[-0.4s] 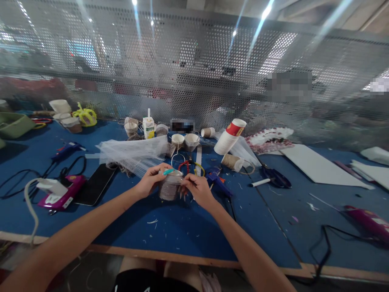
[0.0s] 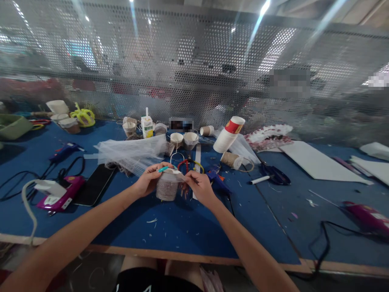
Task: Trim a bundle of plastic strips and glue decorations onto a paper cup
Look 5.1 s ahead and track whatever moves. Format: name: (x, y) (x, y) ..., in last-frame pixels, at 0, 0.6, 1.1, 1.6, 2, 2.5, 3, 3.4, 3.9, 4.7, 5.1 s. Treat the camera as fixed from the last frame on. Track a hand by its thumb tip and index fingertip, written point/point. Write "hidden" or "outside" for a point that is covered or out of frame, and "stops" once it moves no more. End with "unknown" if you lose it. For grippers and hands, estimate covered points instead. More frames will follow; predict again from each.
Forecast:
paper cup wrapped in twine and white mesh: (168, 185) (170, 185) (171, 182) (171, 179) (172, 179) (174, 182) (175, 182) (178, 184) (176, 184) (175, 185) (173, 188)
left hand: (163, 172)/(163, 174) (164, 171)/(171, 169) (170, 172)/(173, 169) (171, 175)/(164, 173) (170, 174)/(163, 174) (168, 174)/(164, 173) (169, 175)/(164, 175) (172, 177)/(177, 172) (172, 177)/(180, 171) (173, 175)/(174, 176) (172, 177)/(174, 182)
right hand: (183, 176)/(184, 183) (182, 176)/(185, 185) (180, 179)/(182, 188) (180, 177)/(180, 185) (183, 174)/(186, 184) (185, 171)/(186, 183) (187, 171)/(194, 185) (187, 171)/(193, 184) (184, 172)/(189, 184) (181, 174)/(187, 186) (178, 177)/(184, 189)

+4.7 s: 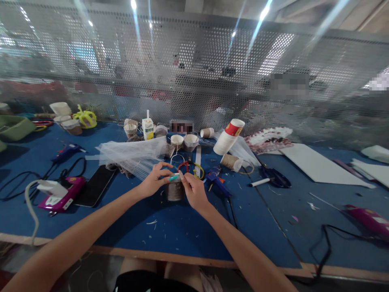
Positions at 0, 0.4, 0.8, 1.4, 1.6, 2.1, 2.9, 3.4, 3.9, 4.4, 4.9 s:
paper cup wrapped in twine and white mesh: (175, 187) (173, 189) (173, 191) (172, 190) (173, 189) (172, 187) (167, 181) (165, 182) (166, 185) stops
blue hot glue gun: (217, 182) (217, 182) (217, 182) (217, 182) (217, 182) (217, 182) (215, 178) (221, 167) (203, 177) (201, 179) (201, 179)
left hand: (173, 177)/(174, 178) (172, 178)/(174, 183) (173, 177)/(166, 189) (175, 181)/(171, 188) (174, 179)/(167, 188) (169, 174)/(162, 183) (164, 167)/(163, 173) (163, 167)/(160, 174) (165, 170)/(162, 176) stops
right hand: (181, 176)/(187, 187) (179, 178)/(184, 191) (178, 180)/(180, 191) (179, 180)/(182, 191) (179, 178)/(183, 190) (195, 171)/(188, 181) (211, 188)/(219, 179) (214, 170)/(216, 169) (195, 185)/(200, 188) (193, 187)/(200, 193) (193, 188)/(201, 195)

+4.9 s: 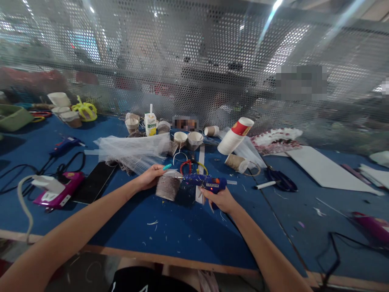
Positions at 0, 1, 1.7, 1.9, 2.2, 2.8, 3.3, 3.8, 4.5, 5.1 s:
right hand: (197, 189)/(205, 196) (197, 187)/(208, 196) (195, 189)/(202, 197) (195, 191)/(200, 196) (195, 191)/(202, 196) (196, 192)/(206, 199) (196, 191)/(204, 198) (196, 192)/(204, 194) (194, 192)/(198, 191) (195, 192)/(201, 193)

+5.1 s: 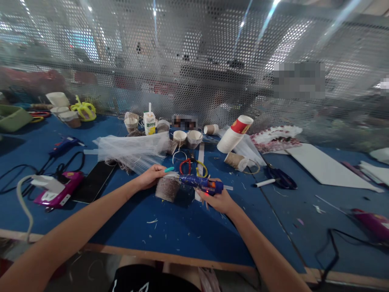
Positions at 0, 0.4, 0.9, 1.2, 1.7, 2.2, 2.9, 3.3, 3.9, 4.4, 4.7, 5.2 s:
paper cup wrapped in twine and white mesh: (168, 187) (168, 187) (167, 187) (168, 186) (168, 174) (169, 174) (169, 176) stops
blue hot glue gun: (203, 183) (205, 181) (202, 183) (205, 182) (216, 167) (214, 172) (217, 181) stops
left hand: (168, 172)/(165, 178) (169, 172)/(165, 179) (168, 173)/(167, 178) (168, 172)/(166, 178) (167, 163)/(156, 172) (169, 169)/(158, 178) (168, 170)/(160, 180) (166, 168)/(160, 178) (167, 168)/(160, 178) (169, 170)/(159, 179) stops
right hand: (195, 190)/(201, 191) (196, 190)/(202, 188) (194, 191)/(200, 190) (196, 191)/(201, 188) (211, 173)/(221, 171) (215, 175)/(223, 170) (173, 178)/(174, 184) (174, 176)/(178, 183) (178, 177)/(179, 183) (174, 175)/(177, 186) (175, 176)/(177, 184) (183, 172)/(184, 181)

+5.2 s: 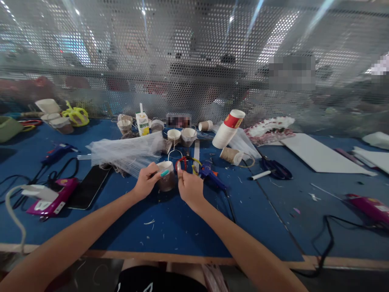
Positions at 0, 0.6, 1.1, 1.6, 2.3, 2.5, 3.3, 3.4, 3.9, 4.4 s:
paper cup wrapped in twine and white mesh: (165, 176) (165, 176) (165, 177) (165, 176) (165, 177) (167, 179) (166, 174) (164, 172) (160, 169) (160, 169)
left hand: (164, 170)/(155, 179) (163, 169)/(154, 179) (164, 171)/(154, 180) (164, 171)/(154, 181) (164, 174)/(156, 182) (166, 179)/(157, 185) (169, 173)/(162, 161) (169, 173)/(160, 159) (164, 177)/(158, 158) (170, 189)/(175, 171)
right hand: (178, 171)/(180, 179) (174, 173)/(179, 180) (169, 174)/(175, 180) (181, 174)/(182, 179) (176, 173)/(178, 179) (182, 170)/(184, 176) (178, 169)/(179, 177) (180, 165)/(180, 177) (185, 164)/(198, 185) (177, 175)/(199, 200)

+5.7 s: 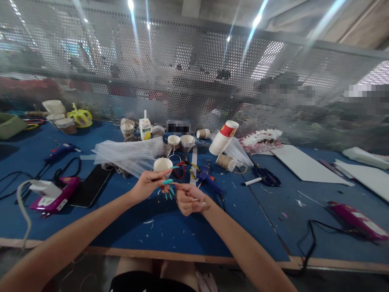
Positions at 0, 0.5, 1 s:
left hand: (167, 182)/(173, 170) (166, 184)/(178, 182) (171, 193)/(179, 186)
right hand: (174, 181)/(195, 197) (172, 182)/(187, 195) unknown

